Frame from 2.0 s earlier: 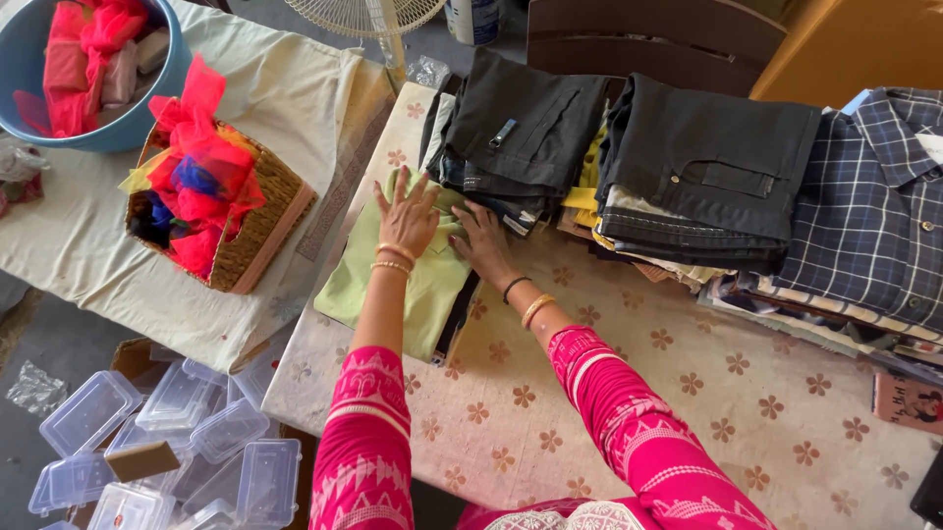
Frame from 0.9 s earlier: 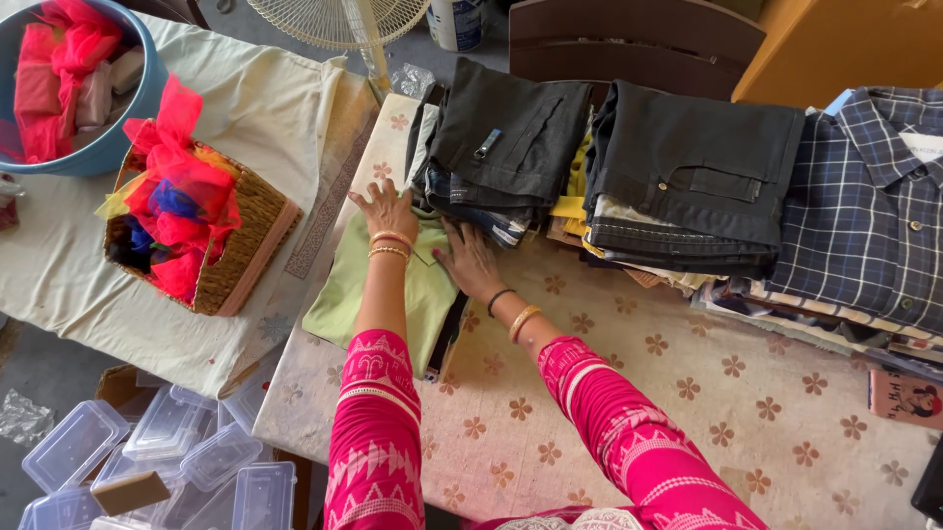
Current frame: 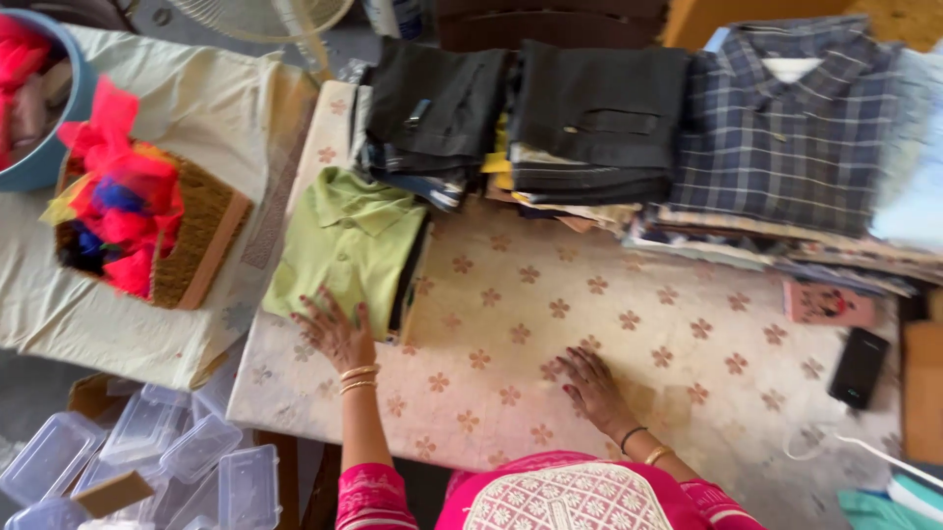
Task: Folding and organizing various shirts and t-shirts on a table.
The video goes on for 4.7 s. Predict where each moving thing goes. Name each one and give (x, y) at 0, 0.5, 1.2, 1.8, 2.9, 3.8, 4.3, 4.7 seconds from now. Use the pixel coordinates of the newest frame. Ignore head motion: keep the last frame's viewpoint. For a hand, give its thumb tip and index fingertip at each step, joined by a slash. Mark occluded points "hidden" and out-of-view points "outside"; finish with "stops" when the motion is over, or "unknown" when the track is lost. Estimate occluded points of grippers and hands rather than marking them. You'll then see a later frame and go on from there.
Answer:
cream t-shirt with colorful print: hidden outside outside outside outside outside (889, 260) outside
white charging cable: (869, 448) (869, 448) (869, 448) (869, 448) (869, 448) outside outside outside
left hand: (361, 303)/(320, 286) (422, 337)/(401, 308) (537, 367)/(543, 329) (533, 365)/(537, 328) (652, 353)/(657, 328) (923, 313)/(897, 282) (875, 322)/(869, 305) (655, 379)/(662, 358)
right hand: (566, 386)/(559, 357) (595, 394)/(594, 367) (800, 413)/(814, 398) outside (777, 514)/(759, 509) (710, 410)/(754, 373) (794, 397)/(789, 385) (688, 409)/(674, 423)

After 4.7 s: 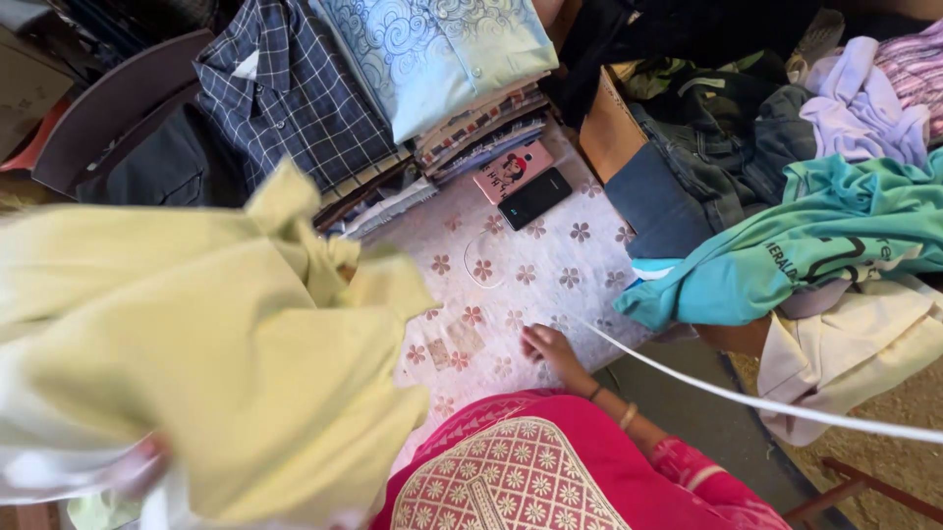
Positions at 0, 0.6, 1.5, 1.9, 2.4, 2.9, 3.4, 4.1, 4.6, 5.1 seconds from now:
cream t-shirt with colorful print: (221, 361) (295, 425) (284, 405) (287, 412) (309, 379) (406, 350) (434, 291) (392, 391) (416, 373) (468, 312)
black power bank: (535, 197) (538, 198) (573, 193) (577, 195) (586, 209) stops
white charging cable: (693, 381) (721, 335) stops
left hand: (311, 413)/(351, 370) (268, 406)/(307, 376) (285, 423)/(304, 389) (286, 396)/(292, 364) (374, 357)/(346, 335) (338, 356)/(315, 346) (241, 343)/(234, 344) (280, 478)/(280, 467) (437, 450)/(407, 415) (463, 405)/(472, 371)
right hand: (527, 329)/(530, 346) (474, 202)/(500, 180) (573, 227)/(568, 210) (593, 230)/(581, 217) (457, 388)/(424, 330) (481, 303)/(474, 297) (558, 205)/(565, 208) (491, 410)/(480, 404) (525, 291)/(531, 244) (522, 222)/(513, 212)

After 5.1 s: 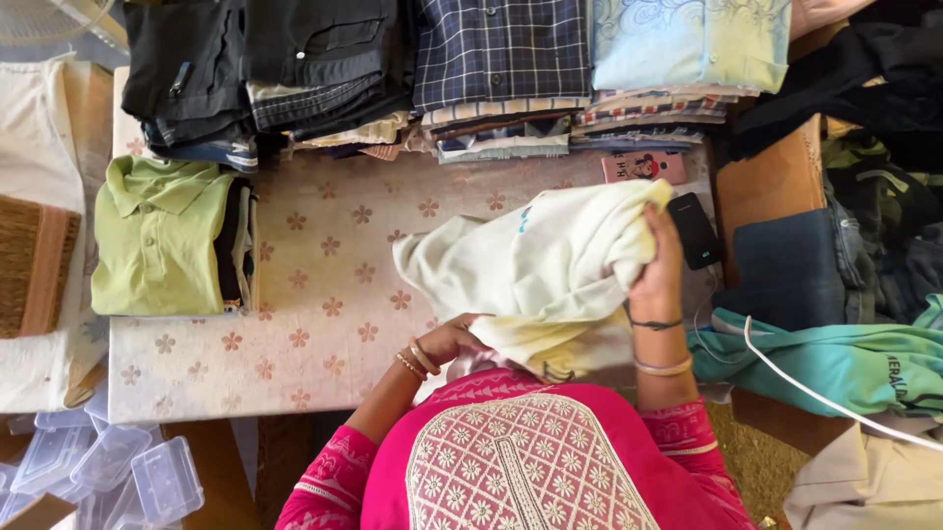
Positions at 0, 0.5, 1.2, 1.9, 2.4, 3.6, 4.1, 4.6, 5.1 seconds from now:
cream t-shirt with colorful print: (538, 268) (484, 263) (520, 264) (529, 305) (503, 237) (516, 273) (469, 222) (473, 225) (478, 250)
left hand: (485, 348)/(504, 323) (374, 300)/(390, 291) (492, 337)/(495, 312) (521, 281)/(494, 237) (368, 160)/(375, 177) (450, 278)/(436, 279) (357, 230)/(339, 225) (432, 299)/(416, 301) (377, 358)/(381, 345)
right hand: (651, 211)/(643, 198) (620, 211)/(628, 198) (594, 228)/(606, 212) (517, 374)/(504, 360) (616, 232)/(593, 208) (608, 279)/(601, 273) (600, 223)/(619, 190) (547, 303)/(549, 268) (636, 320)/(609, 308)

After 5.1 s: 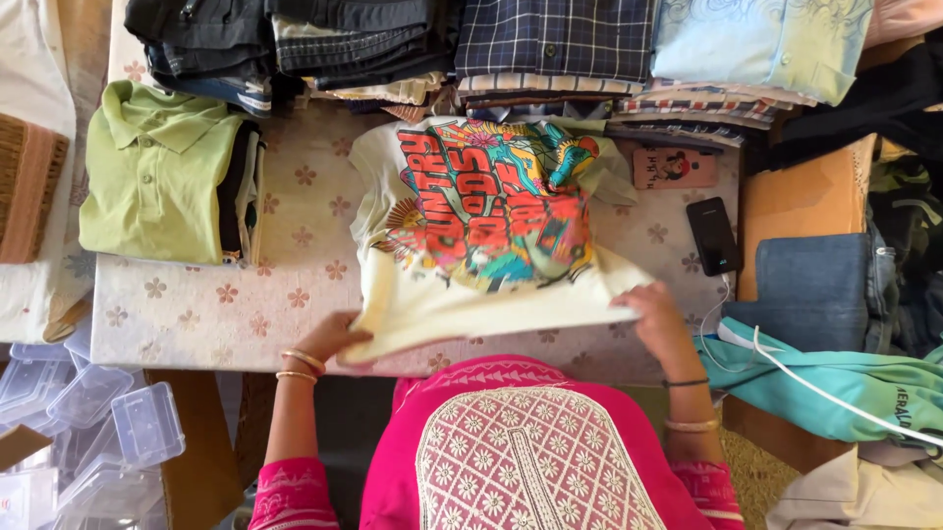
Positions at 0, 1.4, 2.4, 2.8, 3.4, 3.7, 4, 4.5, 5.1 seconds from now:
cream t-shirt with colorful print: (486, 228) (477, 232) (480, 245) (482, 240) (481, 223) (479, 213) (480, 209) (475, 206) (462, 279)
left hand: (368, 328)/(372, 314) (351, 271)/(324, 269) (330, 271)/(321, 273) (331, 255)/(333, 261) (282, 240)/(275, 230) (291, 222)/(290, 195) (296, 219)/(291, 194) (261, 219)/(255, 210) (178, 177)/(175, 175)
right hand: (639, 319)/(614, 304) (604, 259)/(636, 241) (610, 277)/(630, 266) (606, 269)/(607, 260) (668, 246)/(692, 220) (664, 233)/(670, 203) (664, 230)/(671, 208) (685, 232)/(695, 225) (709, 218)/(719, 216)

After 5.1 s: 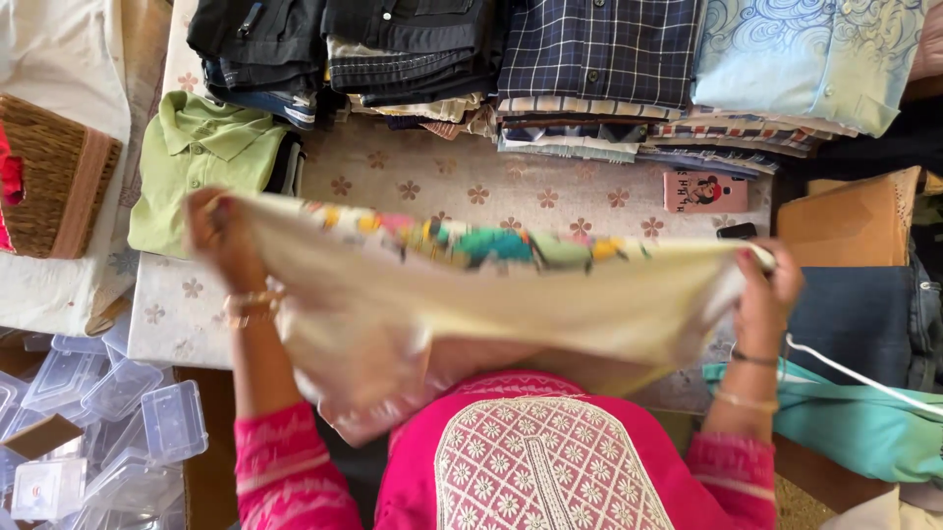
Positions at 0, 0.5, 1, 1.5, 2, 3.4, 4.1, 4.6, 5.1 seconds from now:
cream t-shirt with colorful print: (494, 302) (497, 269) (498, 271) (498, 281) (502, 272) (502, 273) (500, 269) (489, 272) (487, 267)
left hand: (228, 194)/(225, 192) (367, 220)/(344, 198) (400, 259)/(376, 235) (430, 259)/(411, 229) (432, 265)/(411, 235) (428, 262)/(419, 242) (432, 264)/(415, 231) (431, 263)/(417, 232) (367, 183)/(337, 168)
right hand: (742, 250)/(752, 249) (639, 220)/(674, 197) (652, 223)/(658, 202) (590, 250)/(612, 217) (627, 225)/(641, 197) (567, 260)/(574, 230) (608, 230)/(631, 200) (559, 248)/(572, 220) (566, 247)/(573, 220)

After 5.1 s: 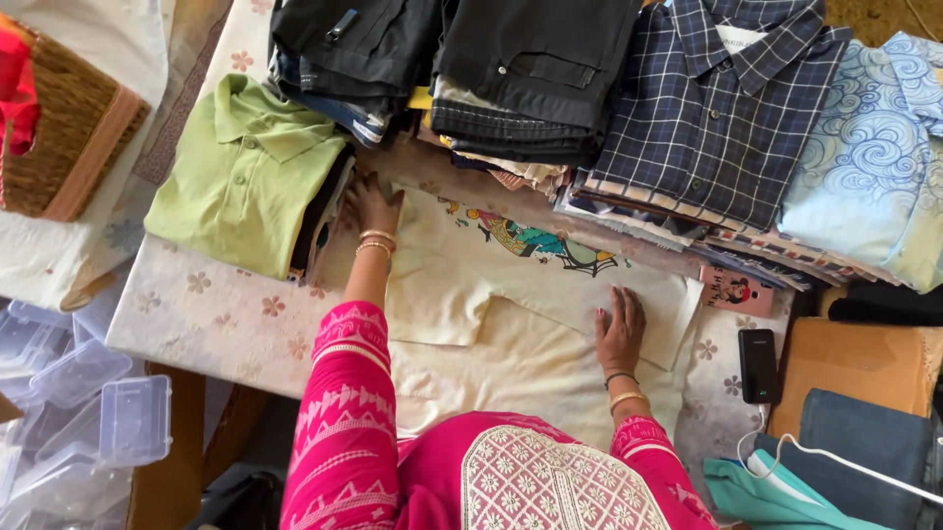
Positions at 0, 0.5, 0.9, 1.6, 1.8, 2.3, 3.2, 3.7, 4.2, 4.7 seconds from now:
left hand: (403, 194)/(375, 171) (420, 201)/(412, 183) (426, 227)/(402, 187) (379, 302)/(402, 289) (385, 300)/(396, 295) (409, 249)/(405, 246) (407, 257)/(399, 254) (465, 288)/(460, 249) (466, 289)/(462, 250) (432, 312)/(418, 274)
right hand: (600, 310)/(614, 286) (598, 316)/(611, 293) (598, 318)/(612, 293) (476, 340)/(454, 328) (473, 332)/(461, 327) (489, 266)/(507, 243) (491, 260)/(498, 238) (499, 289)/(498, 265) (557, 337)/(576, 306) (643, 390)/(671, 373)

